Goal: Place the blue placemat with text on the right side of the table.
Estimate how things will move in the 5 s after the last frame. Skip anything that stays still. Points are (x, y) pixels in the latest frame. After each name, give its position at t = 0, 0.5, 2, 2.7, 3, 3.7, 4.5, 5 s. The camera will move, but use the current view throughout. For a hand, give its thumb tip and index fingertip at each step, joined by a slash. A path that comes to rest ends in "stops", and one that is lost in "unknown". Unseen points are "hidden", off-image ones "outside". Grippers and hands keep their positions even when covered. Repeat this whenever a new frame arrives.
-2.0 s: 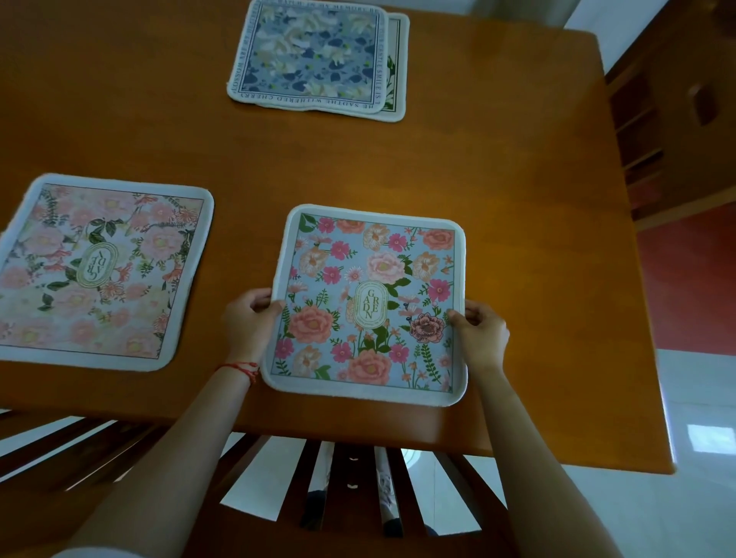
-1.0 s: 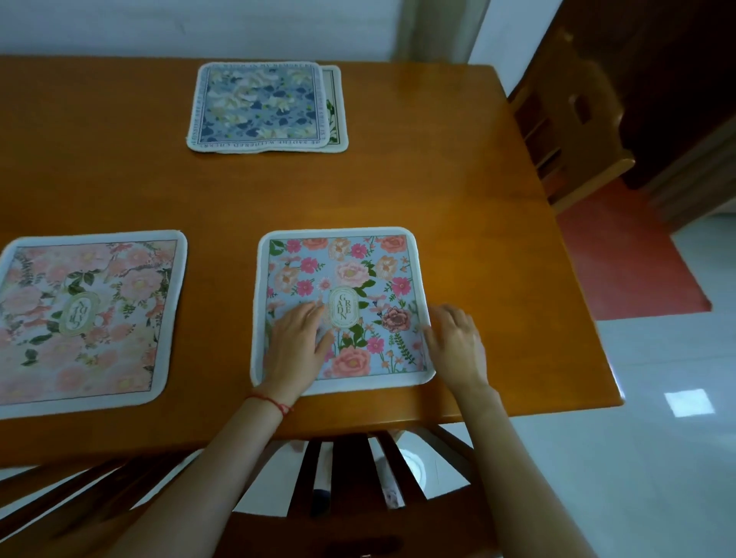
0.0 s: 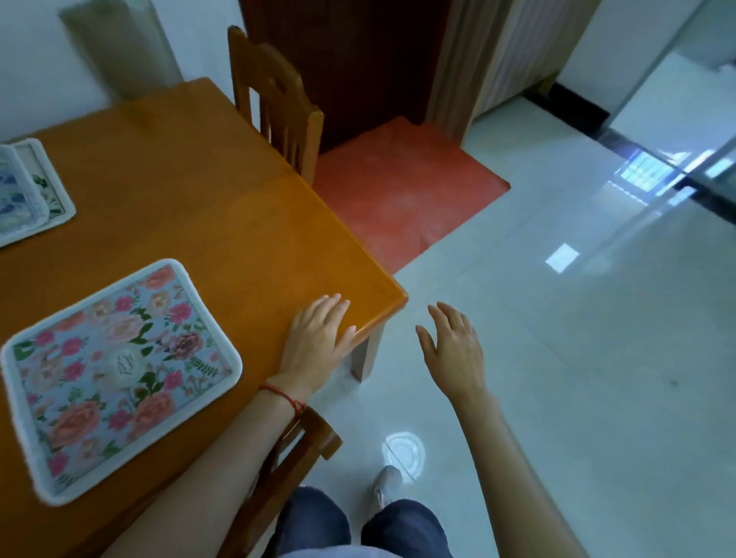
left hand: (360, 322)/(346, 302) (478, 334)/(464, 320) (481, 161)/(463, 165) (414, 91)/(396, 116) (379, 64)/(365, 87) (338, 37)/(322, 51) (254, 21)/(232, 31) (210, 58)/(187, 68)
right hand: (419, 329)/(431, 313) (537, 365)/(547, 353) (529, 150)/(526, 151) (443, 102)/(437, 94) (404, 60)/(398, 57) (347, 10)/(339, 19) outside/(246, 1) (210, 25)/(192, 23)

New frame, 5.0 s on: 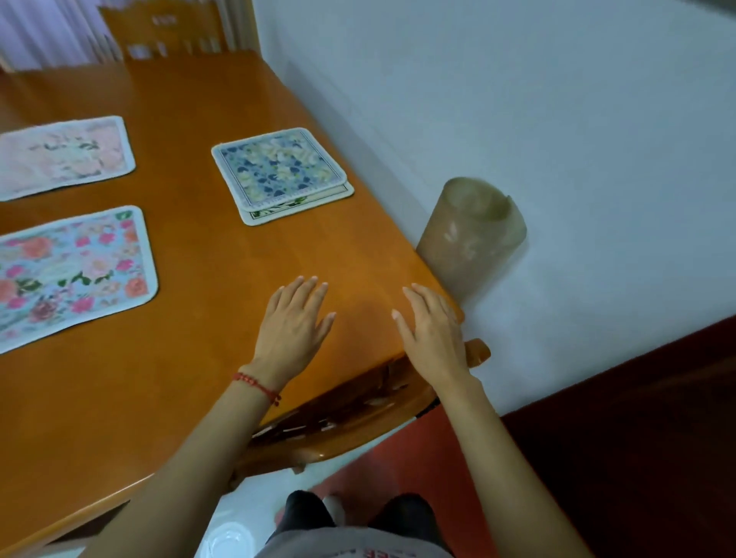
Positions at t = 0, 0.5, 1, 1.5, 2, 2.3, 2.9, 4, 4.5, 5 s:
blue lily placemat with text border: (278, 168) (278, 168) (278, 168) (278, 168) (278, 168) (280, 168) (280, 174) (279, 179) (278, 187) (281, 197)
left hand: (332, 314)/(319, 289) (316, 272)/(299, 252) (313, 232)/(293, 218) (292, 210)/(276, 211) (275, 190)/(262, 195) (261, 194)/(246, 199) (247, 196)/(241, 194) (240, 201)/(232, 199) (238, 216)/(229, 212) (239, 229)/(229, 225)
right hand: (396, 311)/(406, 290) (367, 252)/(368, 236) (363, 208)/(360, 193) (338, 191)/(337, 180) (328, 178)/(326, 175) (339, 175)/(333, 171) (343, 170)/(344, 170) (336, 178)/(340, 174) (337, 186)/(341, 182) (341, 196)/(345, 190)

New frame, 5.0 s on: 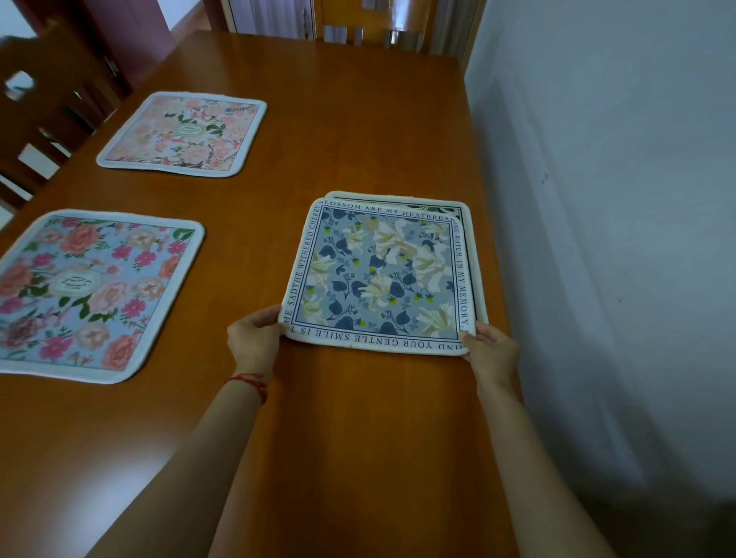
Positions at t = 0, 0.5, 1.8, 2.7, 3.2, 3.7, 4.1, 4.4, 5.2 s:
blue lily placemat with text border: (381, 273) (375, 306) (372, 315) (305, 421) (263, 499) (288, 519) (302, 511) stops
left hand: (284, 323)/(277, 307) (272, 367)/(266, 348) (283, 315)/(278, 305) (173, 435)/(171, 419) (104, 520)/(103, 503) (143, 534)/(141, 519) (162, 540)/(161, 518) (169, 533)/(168, 511) (163, 539)/(164, 514)
right hand: (460, 335)/(471, 323) (462, 375)/(469, 360) (458, 328)/(464, 323) (424, 447)/(431, 433) (390, 544)/(397, 528) outside outside/(424, 545) stops

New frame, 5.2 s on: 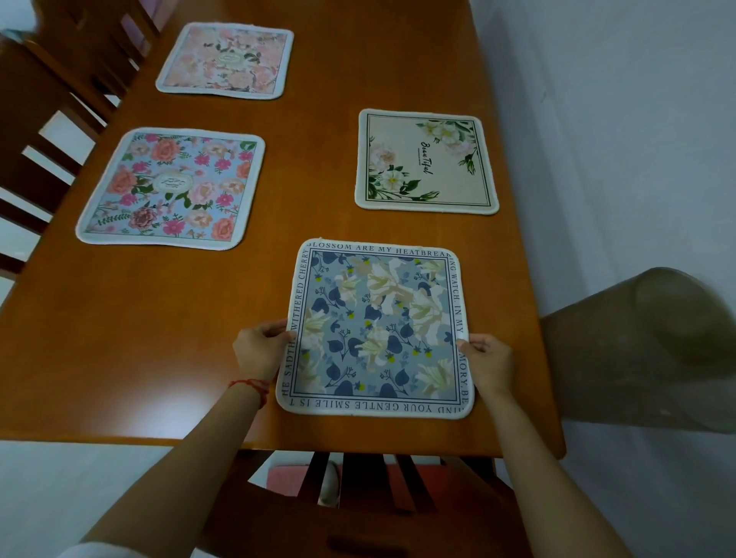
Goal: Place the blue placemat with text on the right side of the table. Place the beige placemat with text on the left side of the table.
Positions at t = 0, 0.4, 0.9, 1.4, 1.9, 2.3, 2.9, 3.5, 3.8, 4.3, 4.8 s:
left hand: (292, 331)/(286, 322) (290, 332)/(285, 322) (290, 332)/(287, 321) (290, 332)/(287, 321) (306, 313)/(297, 302) (361, 305)/(349, 294) (449, 305)/(423, 295) (420, 235)/(398, 229) (403, 209)/(389, 196) (390, 184)/(379, 168) (376, 177)/(365, 165)
right hand: (459, 343)/(463, 339) (457, 343)/(462, 340) (458, 344)/(462, 341) (458, 344)/(463, 340) (468, 327)/(477, 319) (491, 308)/(495, 297) (523, 294)/(519, 267) (498, 232)/(507, 212) (494, 202)/(501, 186) (481, 175)/(488, 165) (473, 174)/(480, 165)

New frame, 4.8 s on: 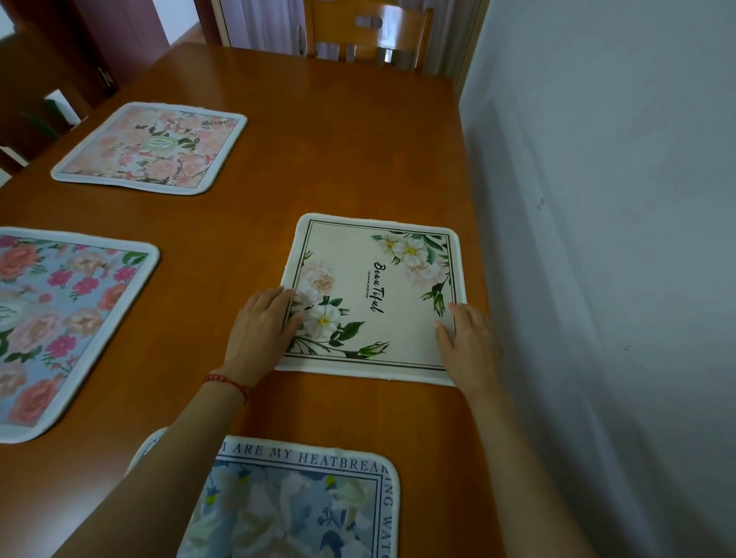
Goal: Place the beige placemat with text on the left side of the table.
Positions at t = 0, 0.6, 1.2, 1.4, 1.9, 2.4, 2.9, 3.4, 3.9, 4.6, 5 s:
beige floral placemat with 'Beautiful' text: (374, 293) (374, 295) (376, 302) (377, 303) (374, 305) (358, 322) (335, 399) outside outside hidden hidden
left hand: (297, 317)/(286, 295) (294, 295)/(287, 284) (290, 303)/(283, 291) (294, 304)/(286, 295) (286, 302)/(278, 290) (251, 322)/(245, 306) (190, 414)/(185, 388) outside outside unknown
right hand: (438, 322)/(450, 305) (454, 313)/(460, 302) (460, 318)/(464, 307) (459, 317)/(463, 309) (461, 319)/(466, 309) (463, 339)/(470, 326) (477, 424)/(484, 401) outside/(488, 546) outside unknown

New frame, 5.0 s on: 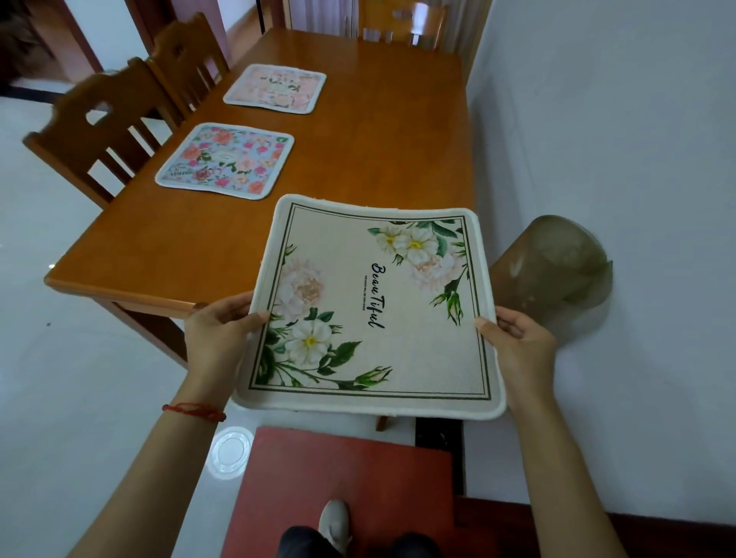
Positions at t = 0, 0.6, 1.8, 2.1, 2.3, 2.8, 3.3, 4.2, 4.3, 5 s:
beige floral placemat with 'Beautiful' text: (374, 304) (341, 421) outside outside outside outside outside outside outside outside
left hand: (267, 306)/(262, 290) (200, 473)/(189, 448) outside outside outside outside outside outside outside outside
right hand: (476, 319)/(482, 304) (465, 406)/(472, 385) outside outside outside outside outside outside outside outside

